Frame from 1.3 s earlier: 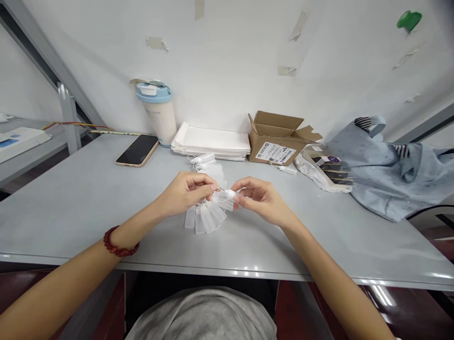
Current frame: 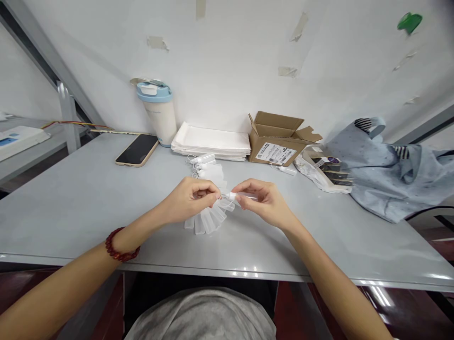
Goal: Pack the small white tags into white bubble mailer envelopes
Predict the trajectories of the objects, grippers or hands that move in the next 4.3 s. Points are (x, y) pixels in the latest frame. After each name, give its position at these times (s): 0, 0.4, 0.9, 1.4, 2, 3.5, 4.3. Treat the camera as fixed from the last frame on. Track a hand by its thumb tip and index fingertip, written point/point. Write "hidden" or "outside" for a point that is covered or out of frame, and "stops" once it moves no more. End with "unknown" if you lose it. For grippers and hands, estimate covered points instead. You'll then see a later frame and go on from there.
small white tag: (240, 196) (238, 203) (239, 200) (236, 204) (238, 200) (234, 204) (237, 200)
left hand: (218, 197)/(218, 204) (220, 205)/(218, 213) (221, 200)/(215, 211) (224, 205)/(217, 215) (222, 200)/(216, 210) (223, 204)/(213, 216) (193, 160)/(190, 168)
right hand: (236, 198)/(233, 196) (234, 205)/(231, 203) (236, 202)/(231, 200) (233, 206)/(228, 204) (235, 203)/(230, 200) (233, 206)/(227, 204) (277, 170)/(276, 164)

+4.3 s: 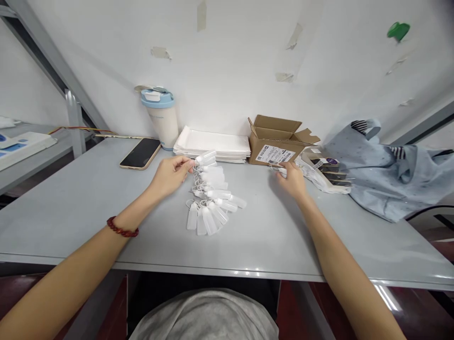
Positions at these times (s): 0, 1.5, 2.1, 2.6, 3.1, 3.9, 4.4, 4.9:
small white tag: (283, 171) (240, 188) (237, 190) (237, 190) (237, 192) (234, 193) stops
left hand: (195, 162)/(192, 170) (215, 176)/(215, 181) (220, 182)/(218, 190) (220, 183)/(217, 193) (220, 191)/(218, 197) stops
right hand: (277, 172)/(276, 166) (238, 191)/(231, 184) (236, 194)/(229, 186) (236, 194)/(229, 187) (241, 193)/(228, 190) (239, 196)/(225, 192) stops

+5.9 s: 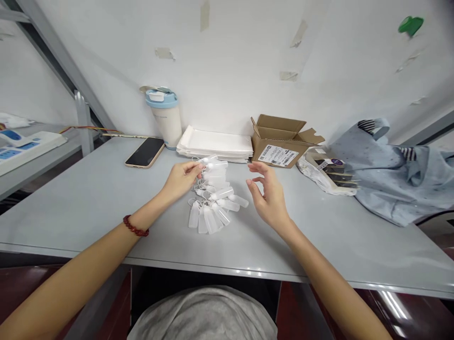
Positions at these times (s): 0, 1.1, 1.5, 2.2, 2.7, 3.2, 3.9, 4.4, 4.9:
white bubble mailer envelope: (216, 142) (220, 141) (216, 142) (247, 170) (260, 179) (274, 178) (267, 186) (264, 182) (263, 183)
small white tag: (223, 193) (223, 193) (223, 193) (223, 193) (223, 193) (224, 193) (227, 188) (232, 179) (235, 176)
left hand: (205, 165)/(202, 175) (199, 145)/(202, 147) (190, 146)/(195, 144) (213, 164)/(218, 163) (227, 174)/(225, 182) (220, 198)/(216, 198) (226, 190)/(219, 189) (230, 185)/(236, 176) (229, 181)/(238, 175)
right hand: (249, 181)/(250, 165) (257, 177)/(256, 165) (255, 178)/(258, 158) (259, 183)/(249, 159) (253, 188)/(253, 162) (268, 184)/(263, 165) (261, 190)/(248, 174) (258, 190)/(251, 170) (256, 193)/(248, 171)

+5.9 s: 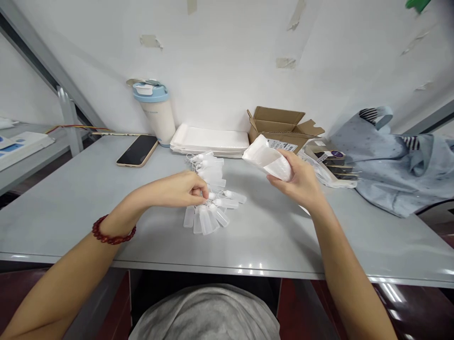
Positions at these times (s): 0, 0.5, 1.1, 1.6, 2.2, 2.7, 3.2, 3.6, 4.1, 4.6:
white bubble mailer envelope: (275, 163) (266, 171) (260, 180) (267, 170) (263, 175) (264, 174) (263, 181) (260, 183) (272, 167) (268, 172)
small white tag: (237, 196) (237, 196) (237, 196) (237, 196) (237, 196) (235, 201) (226, 175) (223, 178) hidden hidden
small white tag: (228, 203) (228, 201) (217, 169) hidden hidden hidden hidden hidden hidden hidden
left hand: (204, 200)/(206, 206) (209, 195)/(208, 201) (204, 162)/(198, 168) (218, 189)/(221, 191) (217, 197)/(213, 203) (219, 192)/(218, 197) (208, 168)/(206, 171) (211, 173)/(211, 175) (211, 167)/(221, 169) (225, 176)/(226, 179)
right hand: (270, 176)/(268, 155) (266, 184)/(259, 161) (260, 191)/(248, 169) (265, 184)/(258, 161) (263, 188)/(253, 165) (265, 187)/(255, 165) (263, 191)/(250, 170) (261, 193)/(247, 172) (269, 182)/(263, 158) (268, 189)/(260, 160)

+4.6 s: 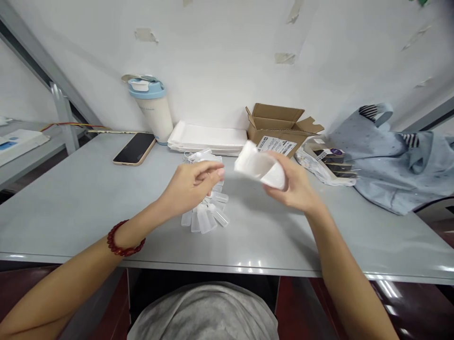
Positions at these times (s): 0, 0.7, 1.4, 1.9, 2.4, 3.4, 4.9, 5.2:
white bubble mailer envelope: (267, 170) (251, 187) (267, 196) (257, 192) (265, 182) (277, 169) (281, 168) (281, 168)
white bubble mailer envelope: (209, 135) (209, 135) (209, 135) (209, 135) (209, 135) (216, 137) (237, 175) (246, 183)
left hand: (224, 174)/(225, 177) (222, 167)/(225, 189) (237, 197)/(237, 203) (243, 196)/(234, 210) (235, 182)/(235, 192) (203, 145)/(200, 139) (212, 173)/(215, 171) (226, 183)/(221, 190)
right hand: (267, 187)/(259, 157) (248, 194)/(228, 181) (261, 197)/(243, 189) (228, 215)/(229, 179) (262, 177)/(245, 160) (246, 178)/(252, 162) (241, 190)/(239, 157) (239, 197)/(241, 159)

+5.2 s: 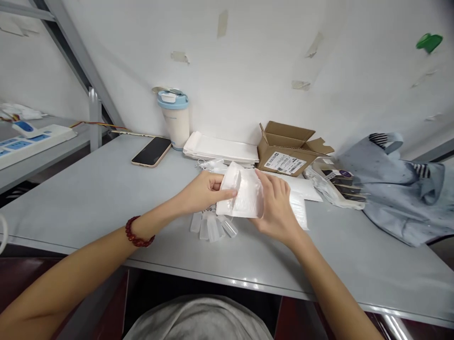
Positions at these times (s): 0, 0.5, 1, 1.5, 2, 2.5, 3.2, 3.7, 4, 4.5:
white bubble mailer envelope: (258, 196) (276, 187) (275, 189) (274, 191) (273, 188) (275, 187) (273, 187) (269, 192) stops
small white tag: hidden (224, 171) (223, 171) (231, 171) (248, 180) hidden hidden hidden hidden hidden
left hand: (239, 194)/(233, 200) (209, 167)/(207, 167) (210, 173)/(208, 176) (217, 170)/(214, 174) (223, 169)/(225, 167) (207, 186)/(209, 181) (208, 184)/(202, 187) (217, 171)/(212, 176) (219, 171)/(215, 175) (222, 175)/(218, 180)
right hand: (248, 208)/(254, 172) (267, 192)/(270, 173) (265, 194)/(266, 174) (263, 198)/(263, 177) (264, 194)/(266, 174) (264, 192)/(268, 172) (263, 193)/(265, 174) (259, 199)/(258, 179) stops

